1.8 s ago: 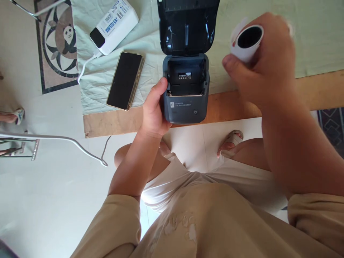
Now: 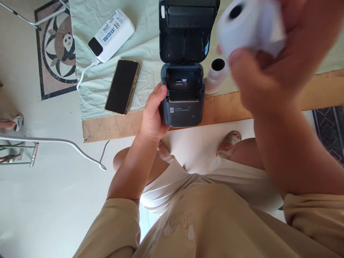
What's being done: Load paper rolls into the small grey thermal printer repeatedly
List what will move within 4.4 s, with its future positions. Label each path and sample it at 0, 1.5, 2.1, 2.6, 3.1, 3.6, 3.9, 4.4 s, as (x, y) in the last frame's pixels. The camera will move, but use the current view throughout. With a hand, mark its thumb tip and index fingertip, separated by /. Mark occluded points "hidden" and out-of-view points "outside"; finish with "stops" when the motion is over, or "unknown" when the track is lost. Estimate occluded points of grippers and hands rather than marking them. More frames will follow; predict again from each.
small grey thermal printer: (183, 90) (187, 90) (187, 92) (186, 95) (186, 97) (187, 97) (187, 96) (188, 92)
paper roll with narrow core: (245, 30) (188, 103) (189, 114) (188, 121) (184, 124) (185, 124) (186, 122) (187, 100)
left hand: (165, 81)/(178, 83) (187, 111)/(173, 72) (188, 114)/(173, 72) (178, 99)/(175, 78) (181, 96)/(181, 88) (178, 89)/(182, 87) (161, 79)/(180, 89) (161, 74)/(181, 87)
right hand: (234, 54)/(247, 6) (220, 51)/(221, 18) (201, 98)/(198, 94) (196, 101)/(195, 98) (195, 108)/(184, 81) (193, 108)/(183, 82) (195, 109)/(182, 79) (202, 83)/(208, 58)

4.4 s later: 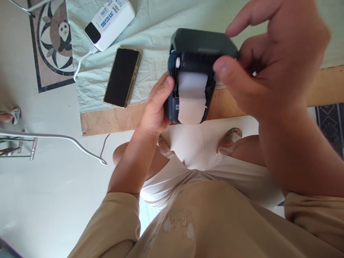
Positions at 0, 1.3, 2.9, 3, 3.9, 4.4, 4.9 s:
paper roll with wide black core: (223, 64) (223, 64) (297, 9) (279, 22) (191, 91) (194, 93) (195, 95)
paper roll with narrow core: (192, 90) (286, 10) hidden hidden (267, 35) stops
left hand: (163, 61)/(184, 77) (160, 68)/(183, 72) (169, 64)/(185, 72) (170, 64)/(184, 72) (176, 75)/(183, 79) (188, 93)/(182, 79) (194, 98)/(183, 78)
right hand: (210, 70)/(216, 43) (257, 44)/(283, 13) (260, 33)/outside unknown

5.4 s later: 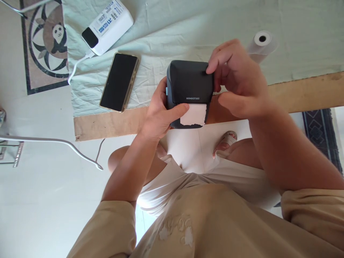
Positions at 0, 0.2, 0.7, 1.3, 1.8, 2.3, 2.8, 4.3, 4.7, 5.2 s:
paper roll with wide black core: (193, 115) (193, 117) (193, 120) (193, 119) (193, 117) (191, 116) (193, 98) (261, 29) (247, 45) (232, 54)
left hand: (191, 104)/(181, 81) (188, 95)/(182, 81) (188, 91)/(185, 80) (185, 89)/(185, 80) (163, 75)/(182, 82) (165, 75)/(176, 91) (172, 73)/(186, 78) (175, 73)/(185, 80) (175, 75)/(187, 79) (174, 78)/(183, 79)
right hand: (214, 100)/(207, 81) (208, 100)/(199, 70) (202, 106)/(192, 66) (202, 108)/(191, 65) (195, 98)/(191, 66) (193, 110)/(188, 63) (208, 76)/(215, 46) (264, 23)/(240, 38) (226, 61)/(241, 48) (218, 69)/(223, 62)

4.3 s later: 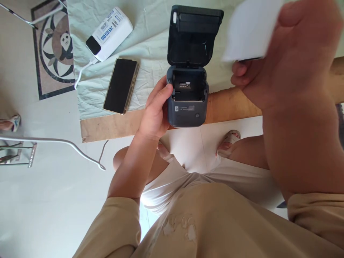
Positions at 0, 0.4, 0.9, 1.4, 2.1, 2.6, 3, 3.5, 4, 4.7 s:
small grey thermal printer: (188, 90) (188, 90) (188, 92) (181, 87) (184, 86) (186, 87) stops
paper roll with wide black core: (252, 30) (240, 46) (227, 55) (222, 68) (215, 72) stops
paper roll with narrow core: (250, 51) (250, 51) (250, 51) (250, 51) (250, 51) (251, 46) (263, 23) (196, 72) (191, 75) (185, 94)
left hand: (171, 76)/(182, 82) (171, 78)/(183, 81) (171, 81)/(180, 81) (160, 77)/(171, 76) (166, 75)/(176, 74) (167, 76)/(177, 78) (166, 76)/(177, 77) (169, 77)/(176, 73) (169, 77)/(176, 75) (179, 87)/(178, 80)
right hand: (256, 24)/(233, 39) (221, 61)/(235, 49) (214, 69)/(219, 62) (213, 78)/(214, 74) (225, 75)/(221, 50) (239, 64)/(244, 38) (246, 53)/outside (198, 83)/(183, 68) (200, 81)/(189, 76) (182, 104)/(182, 108)

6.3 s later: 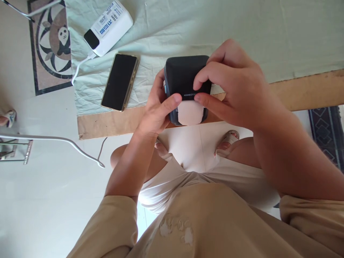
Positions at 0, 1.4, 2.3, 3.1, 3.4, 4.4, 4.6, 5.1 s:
small grey thermal printer: (187, 90) (185, 87) (185, 84) (183, 83) (173, 79) (178, 82) (177, 83) (184, 85)
paper roll with wide black core: (217, 70) (217, 70) (217, 70) (217, 70) (217, 70) (219, 69) (221, 67) (188, 66)
paper roll with narrow core: (190, 113) (187, 111) (187, 89) (200, 83) (296, 6) (264, 37) stops
left hand: (177, 96)/(180, 76) (164, 69)/(180, 76) (149, 66)/(180, 80) (158, 75)/(176, 75) (146, 70)/(168, 73) (145, 66)/(171, 77) (142, 66)/(172, 77) (162, 73)/(175, 74)

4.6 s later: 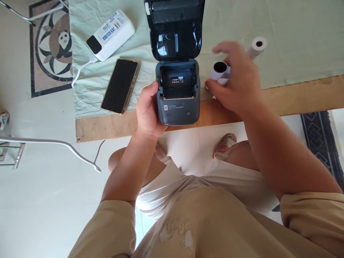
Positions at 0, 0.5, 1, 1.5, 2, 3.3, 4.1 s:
small grey thermal printer: (178, 87) (184, 89) (184, 90) (182, 87) (184, 89) (185, 95) (184, 95)
paper roll with wide black core: (219, 74) (193, 71) (187, 83) (183, 94) (186, 96) (186, 117) (186, 117)
left hand: (145, 71)/(173, 82) (163, 78)/(176, 79) (163, 77)/(174, 78) (175, 94)/(174, 81) (179, 98)/(174, 79) (177, 90)/(178, 87) (177, 90)/(178, 87)
right hand: (211, 84)/(211, 54) (202, 85)/(183, 63) (200, 84)/(194, 88) (201, 85)/(200, 87) (223, 57)/(232, 17) (191, 107)/(186, 66) (190, 106)/(184, 67)

